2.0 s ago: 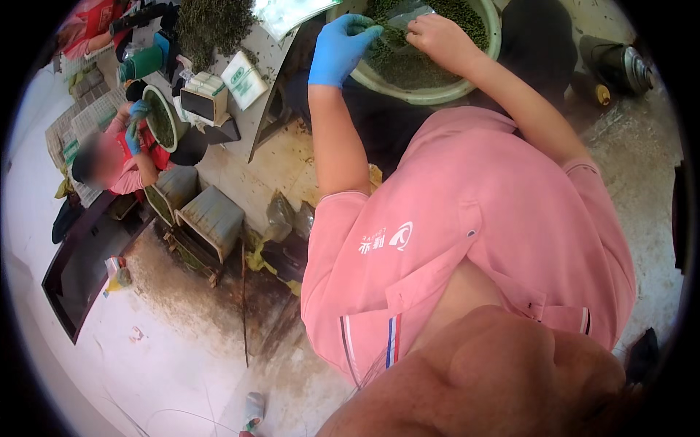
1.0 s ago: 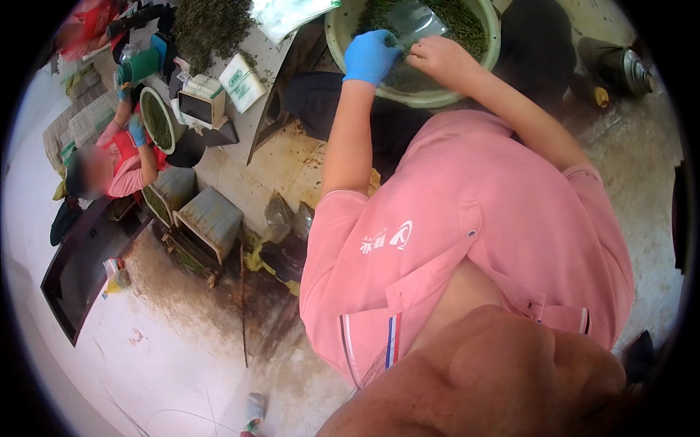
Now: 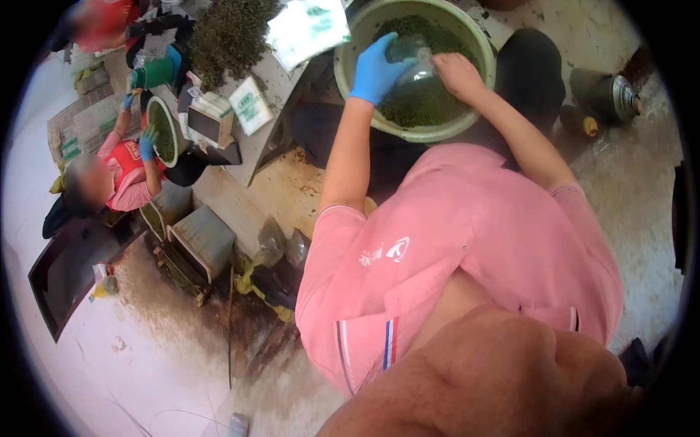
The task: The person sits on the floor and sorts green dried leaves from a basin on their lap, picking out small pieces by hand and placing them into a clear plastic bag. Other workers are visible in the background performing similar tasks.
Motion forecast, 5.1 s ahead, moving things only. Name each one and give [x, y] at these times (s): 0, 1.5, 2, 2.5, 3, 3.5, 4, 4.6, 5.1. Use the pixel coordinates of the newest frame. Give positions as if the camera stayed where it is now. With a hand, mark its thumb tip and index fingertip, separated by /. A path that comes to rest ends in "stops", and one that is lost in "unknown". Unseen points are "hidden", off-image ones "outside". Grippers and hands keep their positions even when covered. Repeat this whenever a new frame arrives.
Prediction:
small clear plastic bag: [416, 63] [429, 69] [466, 57] [473, 56] [451, 68] [417, 76] [409, 78] [412, 76] [415, 77]
left hand: [414, 60]/[395, 35] [428, 86]/[428, 71] [449, 89]/[431, 54] [451, 101]/[450, 71] [409, 78]/[409, 61] [414, 89]/[411, 61] [403, 88]/[397, 66] [398, 66]/[397, 51] [403, 80]/[398, 66]
right hand: [443, 72]/[432, 61] [448, 74]/[451, 73] [484, 60]/[489, 58] [496, 60]/[494, 56] [460, 80]/[465, 78] [428, 81]/[429, 80] [420, 86]/[419, 84] [425, 87]/[423, 83] [428, 84]/[426, 82]

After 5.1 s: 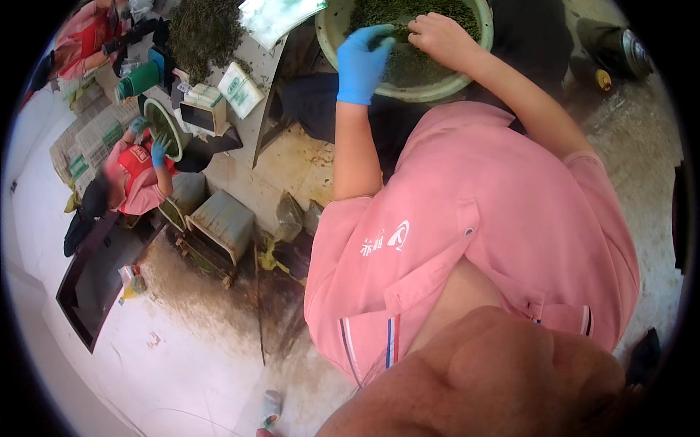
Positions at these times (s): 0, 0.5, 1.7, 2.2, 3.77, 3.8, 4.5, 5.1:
small clear plastic bag: hidden hidden outside [415, 58] [444, 31] [440, 33] [404, 35] [415, 26]
bunch of green sprigs: hidden hidden hidden hidden [392, 52] [387, 50] [393, 33] [410, 39]
left hand: [391, 41]/[383, 26] [395, 36]/[385, 29] [318, 19]/[285, 5] [390, 63]/[389, 56] [405, 61]/[405, 50] [400, 59]/[401, 50] [403, 41]/[396, 19] [415, 82]/[405, 64]
right hand: [419, 42]/[417, 40] [427, 44]/[425, 41] [441, 29]/[431, 14] [441, 55]/[439, 48] [455, 39]/[459, 34] [451, 42]/[455, 37] [423, 45]/[421, 42] [429, 40]/[434, 36]

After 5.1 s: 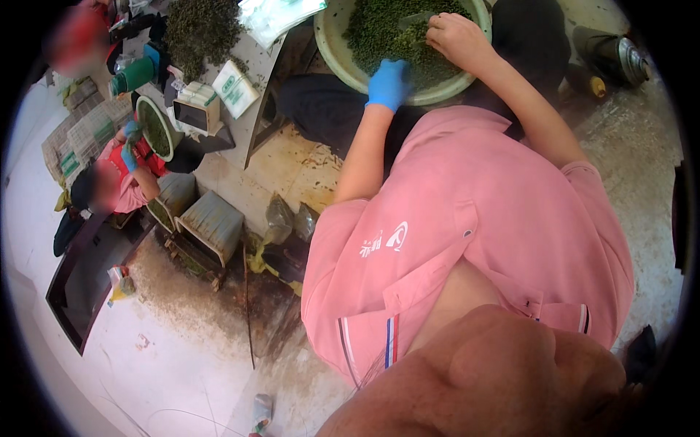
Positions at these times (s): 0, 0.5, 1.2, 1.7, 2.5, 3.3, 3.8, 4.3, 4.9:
small clear plastic bag: [416, 28] [408, 35] [408, 38] [408, 52] hidden hidden hidden hidden hidden
small clear plastic bag: hidden hidden hidden hidden hidden [419, 48] [419, 70] [465, 19] [492, 15]
left hand: [412, 83]/[402, 66] [404, 48]/[390, 24] [399, 40]/[380, 22] [402, 39]/[399, 35] outside [399, 55]/[402, 43] [406, 80]/[405, 73] [420, 57]/[406, 26] [433, 80]/[437, 64]
right hand: [429, 42]/[434, 38] [423, 45]/[427, 42] [428, 50]/[427, 47] [434, 63]/[430, 56] [454, 59]/[454, 53] [448, 41]/[444, 30] [452, 75]/[446, 67] [483, 26]/[479, 20] [513, 26]/[515, 21]

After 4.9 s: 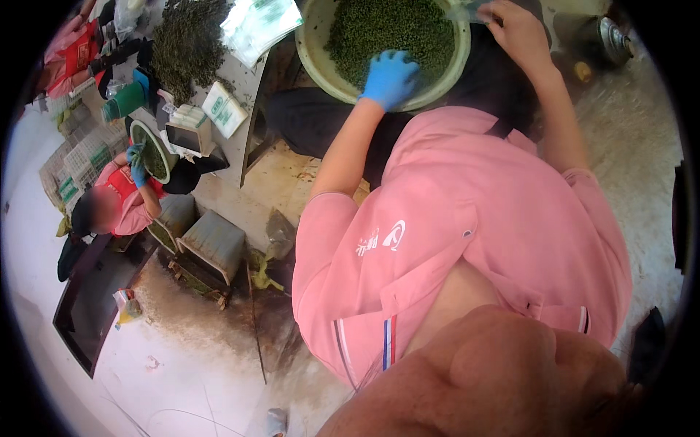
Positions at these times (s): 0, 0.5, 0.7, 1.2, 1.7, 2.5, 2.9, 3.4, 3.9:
small clear plastic bag: [464, 12] [457, 17] [438, 28] [388, 41] [382, 47] [407, 52] [395, 46] [393, 51] [378, 67]
bunch of green sprigs: hidden hidden [383, 59] [371, 48] [370, 51] [402, 54] [382, 51] [388, 55] [378, 75]
left hand: [414, 84]/[417, 67] [419, 81]/[418, 57] [396, 66]/[394, 54] [387, 60]/[376, 35] [376, 58]/[366, 41] [398, 59]/[385, 42] [384, 55]/[379, 37] [371, 58]/[355, 38] [361, 60]/[363, 57]
right hand: [487, 20]/[488, 15] [480, 24]/[482, 20] [457, 34]/[457, 31] [403, 50]/[403, 47] [400, 58]/[401, 56] [421, 72]/[419, 70] [410, 62]/[408, 59] [412, 67]/[411, 65] [412, 30]/[405, 21]

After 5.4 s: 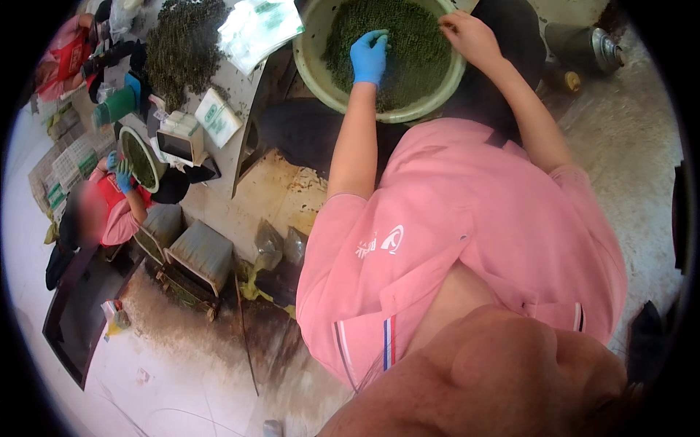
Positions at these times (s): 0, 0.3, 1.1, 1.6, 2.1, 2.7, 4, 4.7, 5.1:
left hand: [385, 38]/[386, 32] [381, 43]/[379, 37] [376, 67]/[385, 64] [351, 56]/[356, 49] [310, 41]/[279, 15] [332, 43]/[320, 35] [375, 67]/[369, 64] [365, 64]/[366, 60] [376, 67]/[364, 54]
right hand: [443, 27]/[443, 21] [420, 33]/[420, 30] [428, 44]/[424, 41] [431, 40]/[428, 40] [459, 31]/[456, 39] [460, 34]/[456, 39] [459, 40]/[457, 46] [436, 51]/[433, 49] [420, 62]/[421, 62]

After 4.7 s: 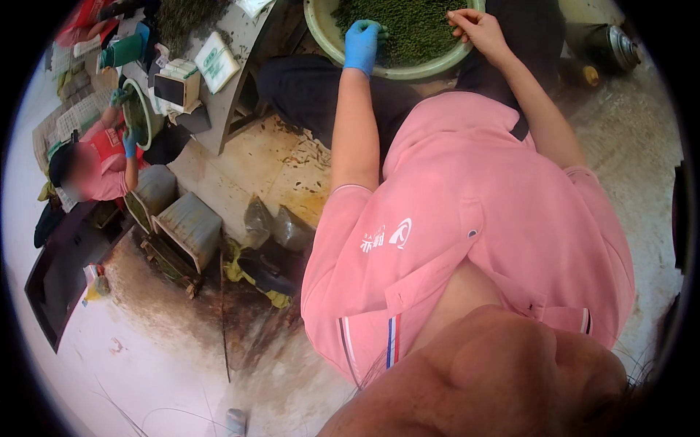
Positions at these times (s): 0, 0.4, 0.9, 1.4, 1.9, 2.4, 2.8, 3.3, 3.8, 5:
small clear plastic bag: hidden hidden hidden hidden hidden hidden outside [406, 26] [411, 37] [432, 1]
left hand: [376, 25]/[378, 22] [387, 25]/[375, 14] [380, 34]/[369, 24] [325, 34]/[316, 34] [286, 50]/[280, 47] [292, 29]/[262, 36] outside [389, 33]/[386, 23] [390, 37]/[390, 32] [399, 49]/[380, 21]
right hand: [450, 15]/[448, 16] [433, 25]/[434, 29] [380, 10]/[381, 5] [355, 8]/[354, 4] outside outside outside [432, 32]/[431, 23] [433, 41]/[435, 36] [444, 7]/[447, 5]

